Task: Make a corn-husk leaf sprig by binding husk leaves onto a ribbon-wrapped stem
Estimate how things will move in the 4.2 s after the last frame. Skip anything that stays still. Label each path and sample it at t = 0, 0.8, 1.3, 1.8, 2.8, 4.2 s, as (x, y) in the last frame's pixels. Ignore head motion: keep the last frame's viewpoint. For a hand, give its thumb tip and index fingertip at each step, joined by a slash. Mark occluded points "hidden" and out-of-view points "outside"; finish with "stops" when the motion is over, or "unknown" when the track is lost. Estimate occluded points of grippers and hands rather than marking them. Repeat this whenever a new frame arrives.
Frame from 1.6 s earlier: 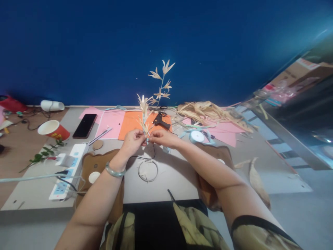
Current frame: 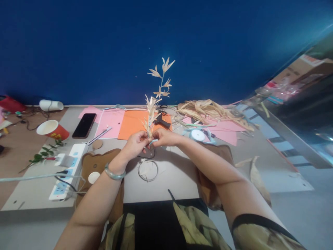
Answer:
corn-husk leaf sprig: (150, 119) (149, 120) (149, 120) (146, 118) (144, 119) (136, 118)
light blue ribbon strip: (154, 141) (156, 143) (155, 142) (149, 140) (148, 141) (145, 137)
left hand: (154, 139)/(151, 139) (155, 140)/(153, 140) (155, 140)/(152, 140) (151, 137)/(148, 138) (149, 137)/(147, 138) (144, 133)/(141, 134)
right hand: (152, 146)/(150, 146) (155, 148)/(154, 149) (152, 147)/(152, 147) (149, 142)/(151, 142) (147, 143)/(150, 141) (145, 137)/(147, 140)

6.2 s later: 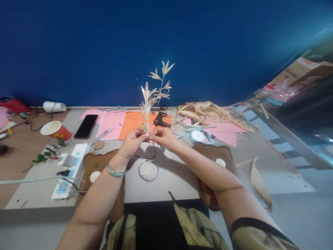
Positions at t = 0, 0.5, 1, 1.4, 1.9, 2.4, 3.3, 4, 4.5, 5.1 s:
corn-husk leaf sprig: (147, 112) (147, 115) (146, 116) (141, 118) (139, 118) (140, 118) (143, 115) (143, 116) (144, 114) (151, 114)

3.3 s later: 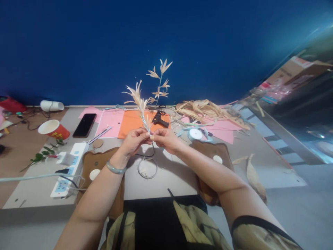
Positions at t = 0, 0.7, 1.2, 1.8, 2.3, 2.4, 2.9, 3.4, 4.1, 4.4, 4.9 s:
corn-husk leaf sprig: (142, 112) (142, 114) (143, 112) (149, 111) (148, 112) (148, 112) (147, 114) (141, 115) (140, 115) (134, 117) (140, 115)

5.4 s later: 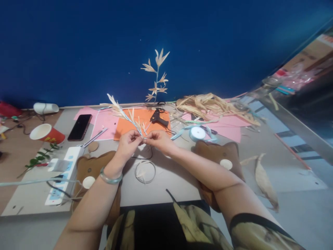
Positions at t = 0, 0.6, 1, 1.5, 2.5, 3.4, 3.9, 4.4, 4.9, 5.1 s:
corn-husk leaf sprig: (130, 120) (136, 110) (141, 110) (132, 116) (131, 113) (140, 112) (139, 114) (137, 114) (145, 112) (144, 109)
left hand: (145, 136)/(141, 137) (145, 136)/(147, 138) (145, 134)/(142, 139) (144, 133)/(140, 137) (145, 135)/(143, 137) (146, 135)/(139, 137) (145, 136)/(140, 138) (144, 136)/(141, 139) (147, 137)/(148, 136) (147, 136)/(147, 136)

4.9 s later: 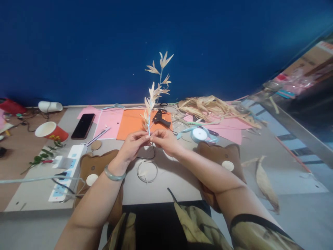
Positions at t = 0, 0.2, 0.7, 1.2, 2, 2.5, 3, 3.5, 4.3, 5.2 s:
corn-husk leaf sprig: (149, 112) (149, 110) (147, 111) (141, 109) (137, 109) (147, 111) (131, 113) (142, 111) (134, 114) (145, 112)
left hand: (151, 136)/(151, 136) (150, 136)/(150, 135) (149, 135)/(146, 136) (151, 138)/(147, 138) (153, 142)/(146, 141) (151, 140)/(148, 138) (151, 141)/(145, 139) (151, 139)/(142, 139) (151, 135)/(142, 138) (151, 137)/(148, 138)

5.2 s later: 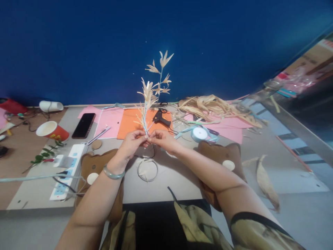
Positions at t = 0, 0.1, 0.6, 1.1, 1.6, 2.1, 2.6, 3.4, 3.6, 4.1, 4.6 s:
corn-husk leaf sprig: (145, 111) (144, 111) (145, 113) (134, 113) (134, 115) (135, 114) (140, 113) (138, 111) (140, 111) (138, 113) (144, 109)

